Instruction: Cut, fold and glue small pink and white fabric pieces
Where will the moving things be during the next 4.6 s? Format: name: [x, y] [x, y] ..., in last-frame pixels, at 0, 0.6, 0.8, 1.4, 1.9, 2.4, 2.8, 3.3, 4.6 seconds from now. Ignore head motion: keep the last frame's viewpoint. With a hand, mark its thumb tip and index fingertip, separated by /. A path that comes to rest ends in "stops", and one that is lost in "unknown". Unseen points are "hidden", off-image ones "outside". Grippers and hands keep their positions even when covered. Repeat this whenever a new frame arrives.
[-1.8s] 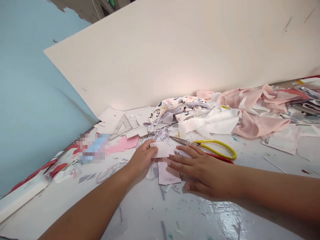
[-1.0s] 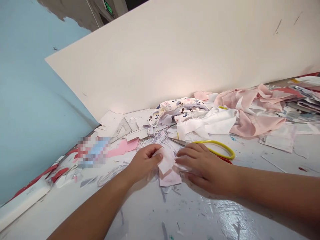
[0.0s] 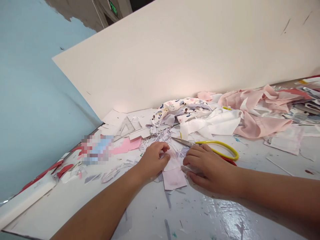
scissors with red and yellow handles: [199, 146] [199, 146] [199, 146] [199, 146] [200, 146] [200, 148] [198, 149] [199, 143] [195, 157]
small white fabric piece: [170, 160] [175, 151] [175, 154] [176, 153] [166, 148] [160, 146] [151, 139] [153, 139] [156, 143]
pale pink fabric rectangle: [174, 176] [185, 152] [186, 154] [187, 153] [174, 146] [169, 148] stops
left hand: [168, 155]/[170, 152] [169, 148]/[163, 145] [173, 150]/[167, 146] [171, 152]/[165, 145] [162, 146]/[161, 146] [154, 143]/[153, 144] [148, 137]/[147, 139] [151, 138]/[149, 139] [153, 141]/[149, 145]
right hand: [189, 172]/[186, 171] [188, 149]/[190, 149] [188, 149]/[190, 148] [191, 147]/[192, 148] [199, 148]/[196, 144] [210, 153]/[217, 151] [210, 161]/[211, 154] [196, 156]/[207, 150] [202, 174]/[206, 162]

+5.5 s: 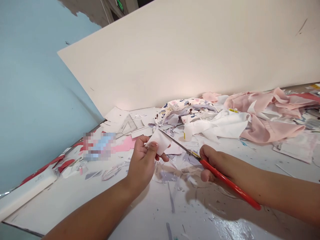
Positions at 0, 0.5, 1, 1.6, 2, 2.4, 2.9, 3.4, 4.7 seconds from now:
scissors with red and yellow handles: [202, 161] [202, 161] [202, 164] [202, 161] [202, 160] [203, 162] [203, 162] [204, 162] [205, 152]
small white fabric piece: [159, 142] [159, 142] [160, 143] [160, 144] [163, 146] [166, 148] [168, 149] [168, 149] [161, 145]
left hand: [156, 140]/[153, 144] [155, 139]/[153, 143] [156, 140]/[154, 144] [156, 142]/[153, 146] [159, 145]/[155, 148] [162, 147]/[157, 150] [163, 149]/[158, 152] [165, 149]/[159, 153] [159, 142]/[155, 142]
right hand: [202, 154]/[212, 169] [200, 154]/[208, 170] [199, 178]/[204, 165] [200, 178]/[207, 163] [200, 178]/[207, 165] [199, 173]/[208, 166] [202, 172]/[212, 168] [204, 170]/[214, 169] [214, 157]/[213, 155]

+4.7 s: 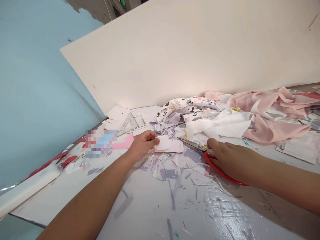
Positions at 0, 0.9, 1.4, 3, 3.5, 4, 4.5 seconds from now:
scissors with red and yellow handles: [206, 151] [206, 147] [203, 143] [203, 153] [202, 144] [199, 146] [215, 140]
small white fabric piece: [162, 143] [163, 145] [182, 163] [163, 138] [189, 175] [191, 178] [187, 157]
left hand: [161, 140]/[157, 140] [160, 141]/[158, 143] [177, 151]/[173, 153] [162, 142]/[162, 142] [185, 175]/[186, 165] [184, 170]/[182, 161] [188, 163]/[183, 159]
right hand: [215, 155]/[215, 154] [218, 153]/[217, 151] [196, 153]/[208, 146] [201, 166]/[207, 154] [195, 165]/[202, 155] [193, 165]/[200, 154] [196, 152]/[209, 145]

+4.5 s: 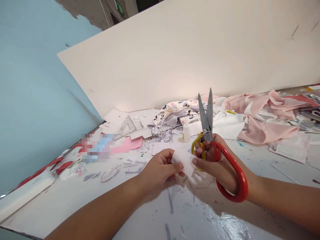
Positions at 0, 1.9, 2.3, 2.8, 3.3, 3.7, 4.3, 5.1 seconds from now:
scissors with red and yellow handles: [210, 143] hidden hidden hidden [197, 163] [198, 163] [199, 164] [198, 167]
small white fabric piece: [183, 161] [160, 141] [160, 143] [160, 143] [159, 142] [159, 142] [157, 140] [155, 143]
left hand: [185, 166]/[180, 162] [160, 142]/[157, 144] [162, 144]/[159, 147] [161, 144]/[157, 144] [160, 143]/[158, 146] stops

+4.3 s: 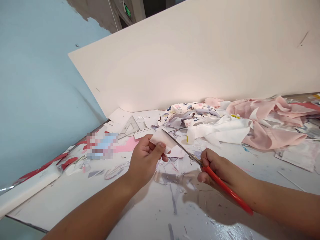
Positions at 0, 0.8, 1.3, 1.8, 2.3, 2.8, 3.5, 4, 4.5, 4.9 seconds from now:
scissors with red and yellow handles: [204, 166] [204, 169] [205, 169] [204, 167] [204, 166] [204, 166] [204, 164] [200, 172] [200, 175] [199, 178]
small white fabric piece: [163, 140] [162, 143] [162, 144] [172, 149] [175, 150] [174, 151] [173, 150] [153, 135] [165, 146] [168, 149]
left hand: [164, 142]/[161, 145] [164, 143]/[162, 146] [160, 142]/[160, 146] [170, 147]/[168, 154] [173, 147]/[172, 151] [171, 148]/[172, 153] [169, 147]/[171, 153] [149, 136]/[148, 140] [162, 147]/[162, 148] [161, 146]/[160, 151]
right hand: [197, 176]/[210, 170] [202, 181]/[204, 166] [201, 181]/[201, 167] unknown

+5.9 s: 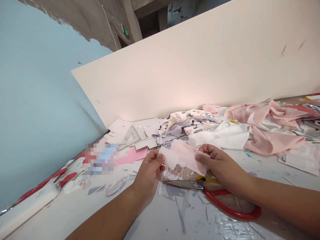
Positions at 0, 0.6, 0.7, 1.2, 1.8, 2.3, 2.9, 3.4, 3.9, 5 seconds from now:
small white fabric piece: [173, 159] [183, 165] [182, 164] [183, 163] [182, 163] [182, 163] [182, 163] [182, 161] [187, 164] [187, 165]
pale pink fabric rectangle: [190, 156] [190, 163] [190, 162] [190, 162] [190, 163] [190, 164] [190, 163] [189, 161] [194, 163] [195, 164]
left hand: [165, 154]/[164, 158] [175, 160]/[169, 164] [175, 160]/[168, 164] [174, 159]/[170, 163] [173, 159]/[169, 162] [175, 158]/[169, 155] [173, 158]/[170, 158] [174, 159]/[170, 158] [181, 164]/[175, 162] [179, 163]/[177, 164]
right hand: [196, 152]/[201, 156] [192, 158]/[198, 161] [192, 159]/[198, 162] [193, 158]/[199, 162] [193, 158]/[199, 162] [193, 158]/[199, 161] [199, 146]/[201, 156] [190, 161]/[190, 153] [190, 161]/[196, 154] [192, 160]/[198, 155]

